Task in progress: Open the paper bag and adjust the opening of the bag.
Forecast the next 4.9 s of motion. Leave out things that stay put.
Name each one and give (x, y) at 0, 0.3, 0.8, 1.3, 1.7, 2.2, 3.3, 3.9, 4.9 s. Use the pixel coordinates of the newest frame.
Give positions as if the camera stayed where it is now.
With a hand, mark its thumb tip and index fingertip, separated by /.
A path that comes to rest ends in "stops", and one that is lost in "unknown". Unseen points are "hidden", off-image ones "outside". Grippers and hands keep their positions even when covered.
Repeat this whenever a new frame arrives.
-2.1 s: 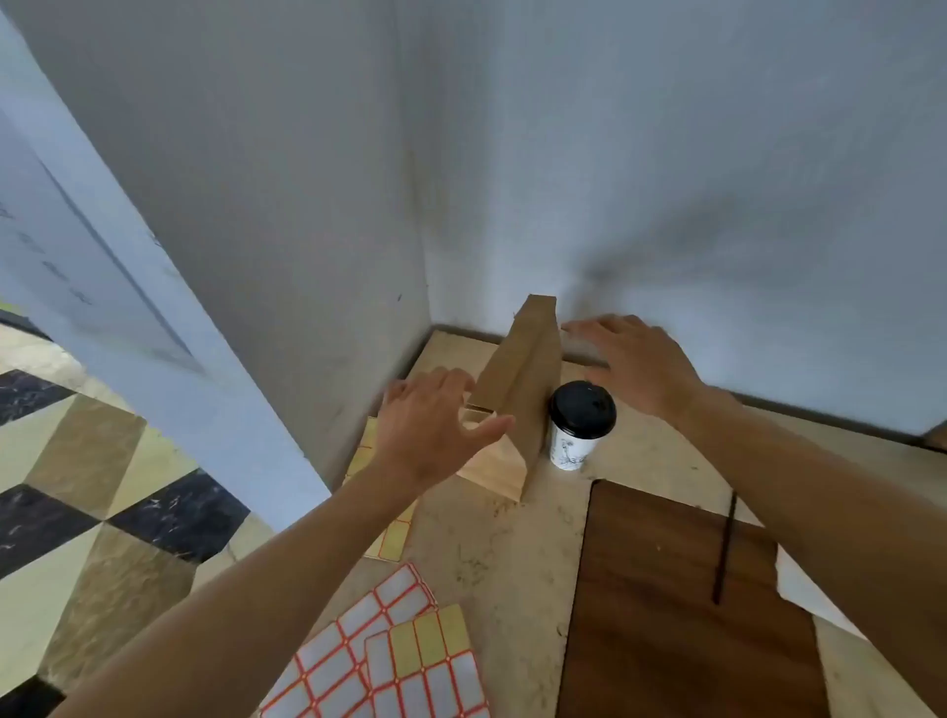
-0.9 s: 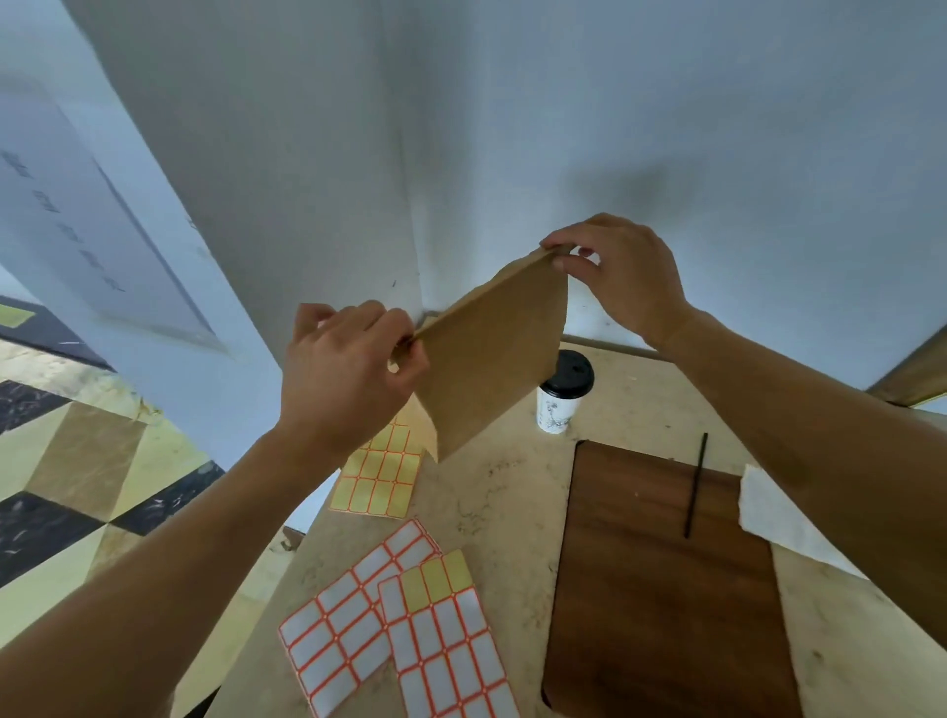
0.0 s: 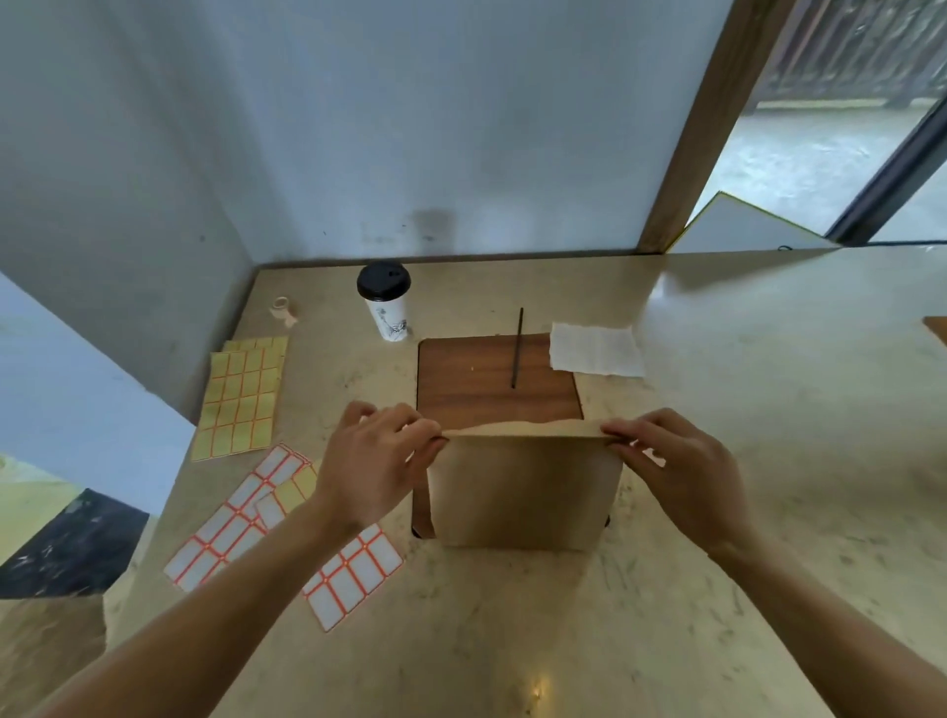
brown paper bag: (524, 486) (529, 491) (526, 477) (526, 474) (536, 473) (533, 464) (551, 470) (548, 470) (524, 454)
left hand: (437, 439)/(430, 438) (463, 458)/(456, 444) (488, 446)/(483, 409) (501, 460)/(495, 413) (520, 473)/(499, 468) (538, 454)/(500, 477) (525, 488)/(527, 427) (522, 536)/(534, 406) (488, 505)/(498, 397)
right hand: (613, 449)/(603, 430) (614, 454)/(605, 435) (578, 447)/(569, 410) (582, 476)/(587, 430) (566, 454)/(606, 473) (551, 466)/(541, 459) (574, 539)/(525, 400) (574, 533)/(523, 395) (533, 505)/(520, 395)

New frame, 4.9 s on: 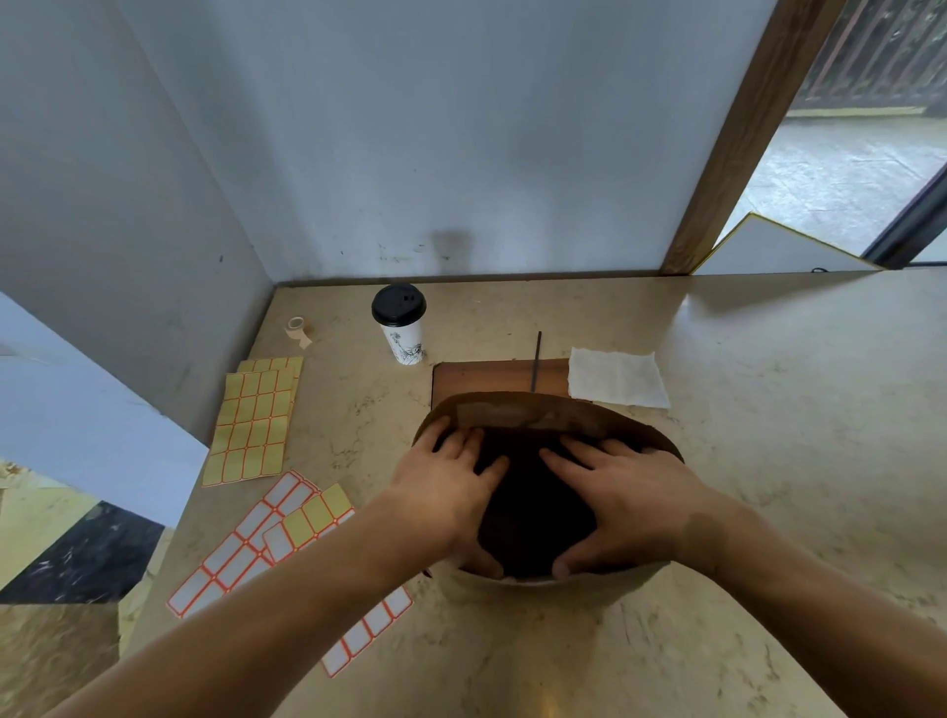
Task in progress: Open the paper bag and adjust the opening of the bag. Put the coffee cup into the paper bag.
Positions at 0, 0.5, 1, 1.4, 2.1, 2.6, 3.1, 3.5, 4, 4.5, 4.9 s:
brown paper bag: (540, 506) (524, 493) (536, 496) (548, 504) (535, 504) (534, 505) (537, 499) (533, 510) (530, 531) (519, 529) (513, 523)
white coffee cup with black lid: (401, 323) (401, 323) (401, 323) (401, 323) (395, 325) (399, 326) (439, 307) (550, 342) (530, 461) (504, 502) hidden
left hand: (501, 560)/(514, 440) (488, 557)/(503, 436) (487, 557)/(505, 434) (479, 548)/(503, 432) (469, 509)/(492, 431) (464, 516)/(487, 439) (476, 540)/(506, 441) (485, 519)/(506, 446) (476, 507)/(491, 447) (462, 529)/(483, 453) (466, 540)/(477, 460)
right hand: (549, 565)/(537, 438) (537, 554)/(513, 437) (482, 315)/(482, 295) (403, 316)/(399, 271) (397, 344)/(375, 290) (405, 336)/(381, 298) (450, 325)/(425, 260) (547, 376)/(526, 264) (526, 501)/(501, 380) (510, 544)/(486, 450) (520, 526)/(491, 469)

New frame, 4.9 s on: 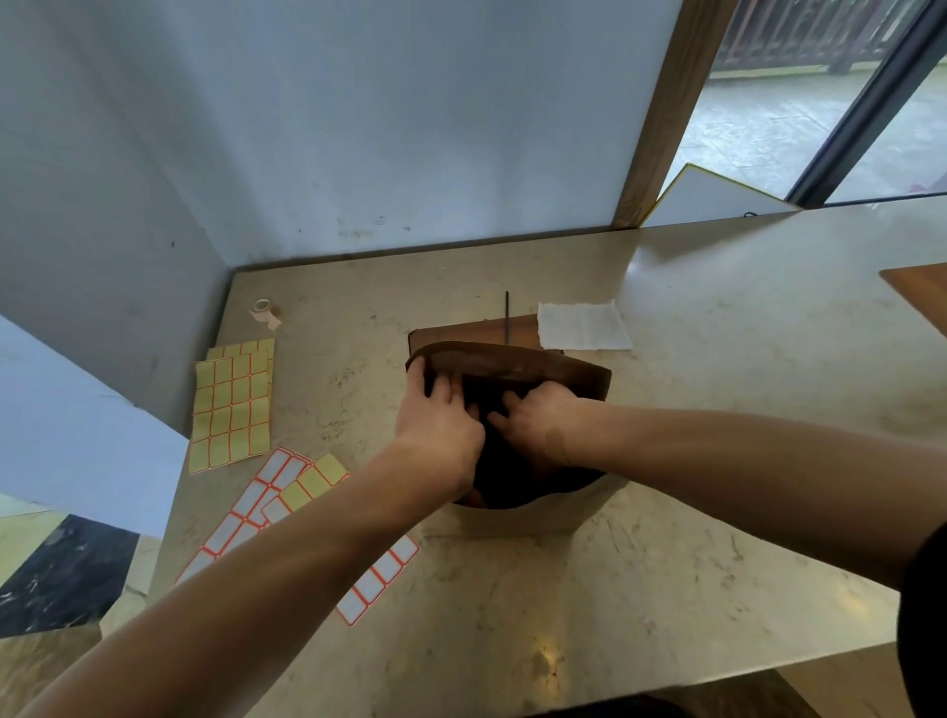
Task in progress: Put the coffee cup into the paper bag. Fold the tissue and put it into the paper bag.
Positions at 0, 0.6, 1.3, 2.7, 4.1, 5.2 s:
white tissue: (583, 326) (583, 326) (583, 326) (583, 326) (578, 331) (532, 271)
left hand: (470, 472)/(470, 402) (485, 494)/(472, 385) (482, 493)/(476, 383) (514, 334)/(540, 313) (574, 306)/(576, 310) (513, 233)/(515, 227)
right hand: (515, 457)/(482, 412) (476, 467)/(466, 426) (462, 492)/(460, 436) (619, 312)/(621, 311) (587, 337)/(590, 345) (549, 250)/(544, 248)

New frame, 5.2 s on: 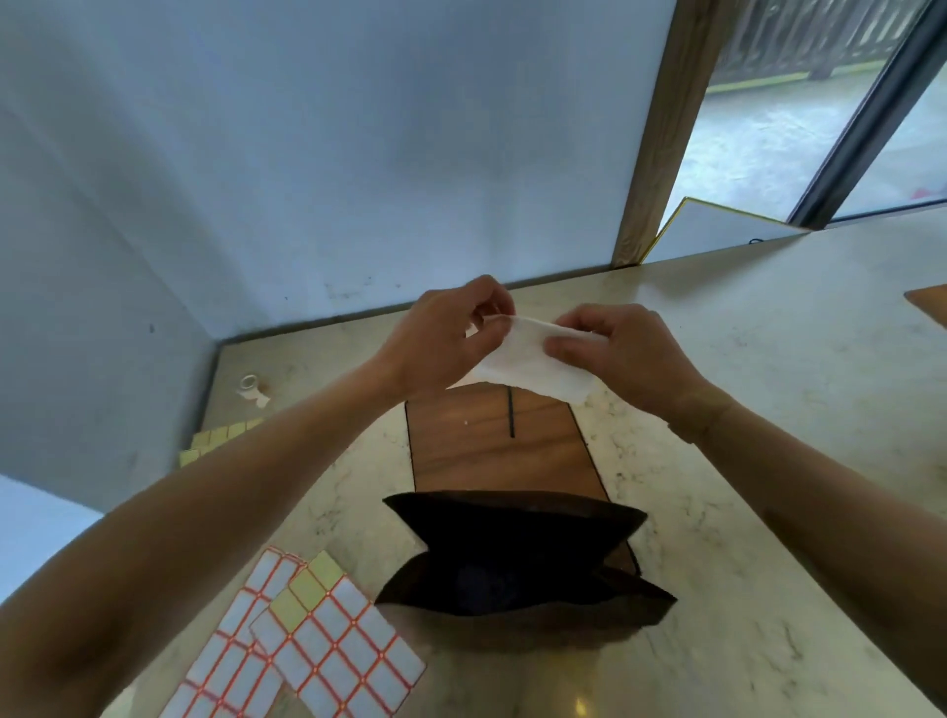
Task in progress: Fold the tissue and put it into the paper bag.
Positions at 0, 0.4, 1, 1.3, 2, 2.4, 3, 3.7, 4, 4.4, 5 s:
brown paper bag: (521, 570) (521, 570) (521, 570) (521, 570) (521, 570) (524, 577) (533, 572) (544, 555) (543, 558) (543, 570) (537, 564)
white tissue: (530, 360) (501, 429) (499, 431) (505, 432) (539, 503) (503, 553) (592, 584) (551, 573) (552, 597) (543, 607) (548, 591)
left hand: (504, 322)/(506, 316) (500, 386)/(495, 379) (487, 385)/(483, 379) (481, 371)/(477, 371) (457, 454)/(458, 439) (471, 563)/(480, 523) (463, 699)/(480, 530) (470, 691)/(487, 531) (470, 694)/(473, 553) (463, 687)/(474, 542) (459, 676)/(471, 545)
right hand: (547, 339)/(541, 336) (530, 392)/(511, 384) (493, 443)/(496, 399) (516, 462)/(516, 431) (533, 473)/(536, 480) (490, 532)/(483, 528) (556, 526)/(577, 538) (540, 542)/(553, 517) (534, 529)/(536, 515) (521, 541)/(520, 519) (536, 579)/(534, 558)

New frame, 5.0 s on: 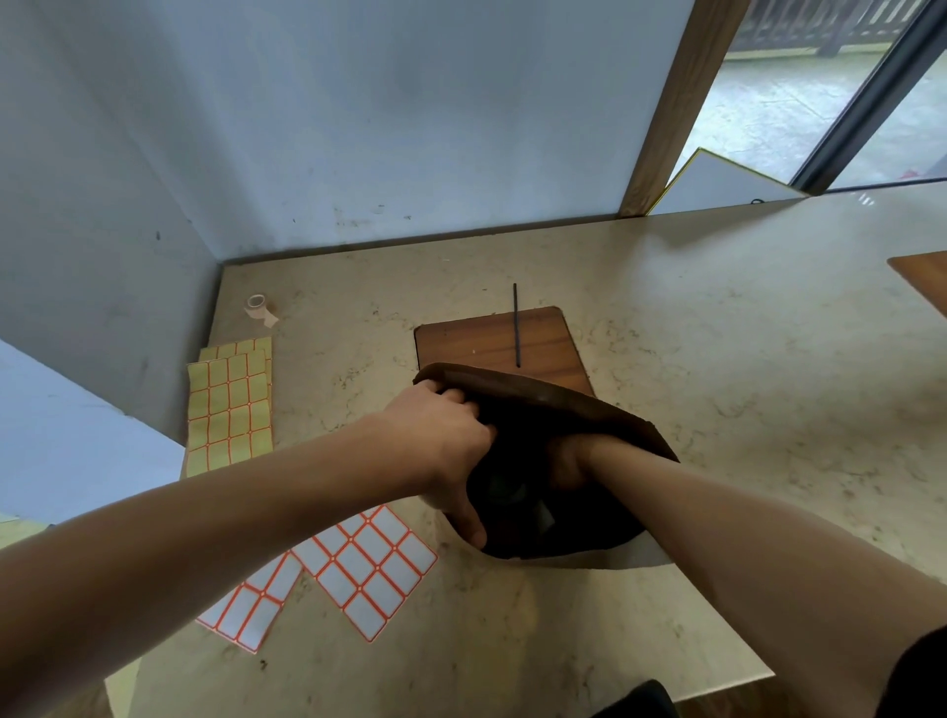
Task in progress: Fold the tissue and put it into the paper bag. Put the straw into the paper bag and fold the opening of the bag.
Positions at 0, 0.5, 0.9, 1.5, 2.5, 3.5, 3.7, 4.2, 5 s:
black straw: (516, 324) (516, 324) (516, 324) (516, 324) (516, 313) (563, 240) (571, 239) (592, 347) hidden
left hand: (490, 534)/(495, 437) (492, 506)/(521, 406) (492, 489)/(524, 377) (517, 357)/(529, 326) (512, 317)/(524, 319) (542, 257)/(546, 253) (562, 253)/(568, 243) (505, 419)/(505, 409) (497, 523)/(518, 413)
right hand: (546, 478)/(543, 464) (590, 465)/(574, 438) (600, 487)/(574, 405) (587, 323)/(577, 312) (507, 342)/(521, 337) (577, 230)/(580, 221) (577, 225)/(574, 212) (570, 351)/(573, 330) (538, 424)/(530, 428)

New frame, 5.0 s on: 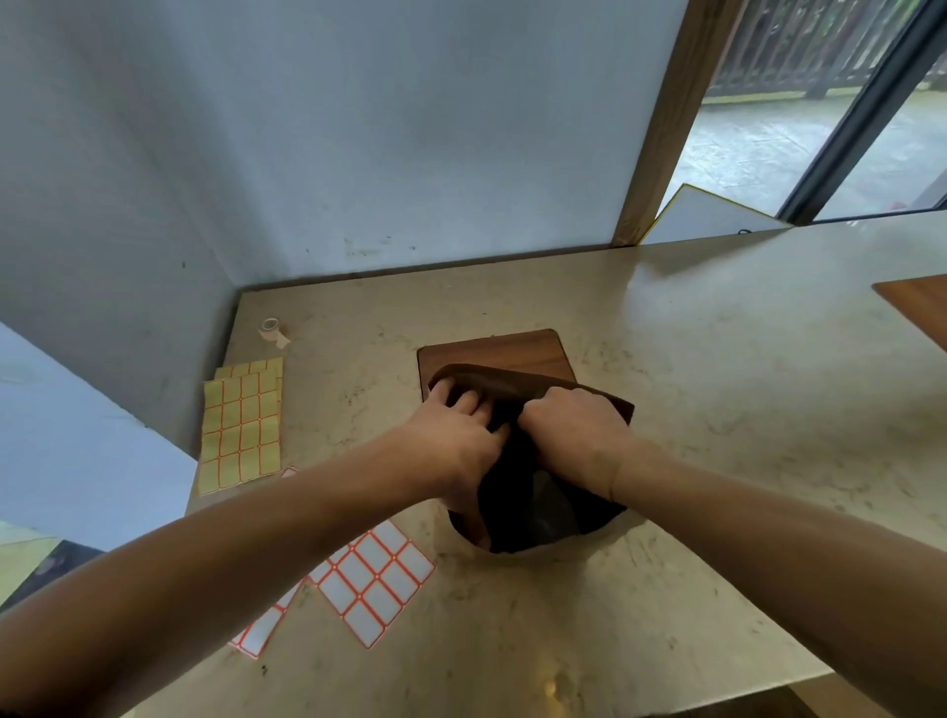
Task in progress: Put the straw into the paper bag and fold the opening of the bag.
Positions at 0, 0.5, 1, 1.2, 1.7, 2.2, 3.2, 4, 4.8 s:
brown paper bag: (533, 471) (529, 464) (534, 460) (534, 460) (536, 464) (527, 473) (524, 482) (522, 495) (520, 506)
left hand: (488, 522)/(509, 422) (489, 521)/(502, 419) (496, 520)/(512, 420) (496, 521)/(515, 420) (492, 513)/(511, 413) (493, 487)/(513, 405) (467, 492)/(480, 362) (459, 438)/(478, 432) (494, 489)/(488, 467)
right hand: (526, 429)/(520, 434) (529, 419)/(531, 423) (541, 437)/(538, 442) (540, 441)/(537, 445) (547, 447)/(541, 444) (555, 458)/(542, 421) (585, 513)/(584, 377) (598, 444)/(570, 426) (559, 481)/(550, 477)

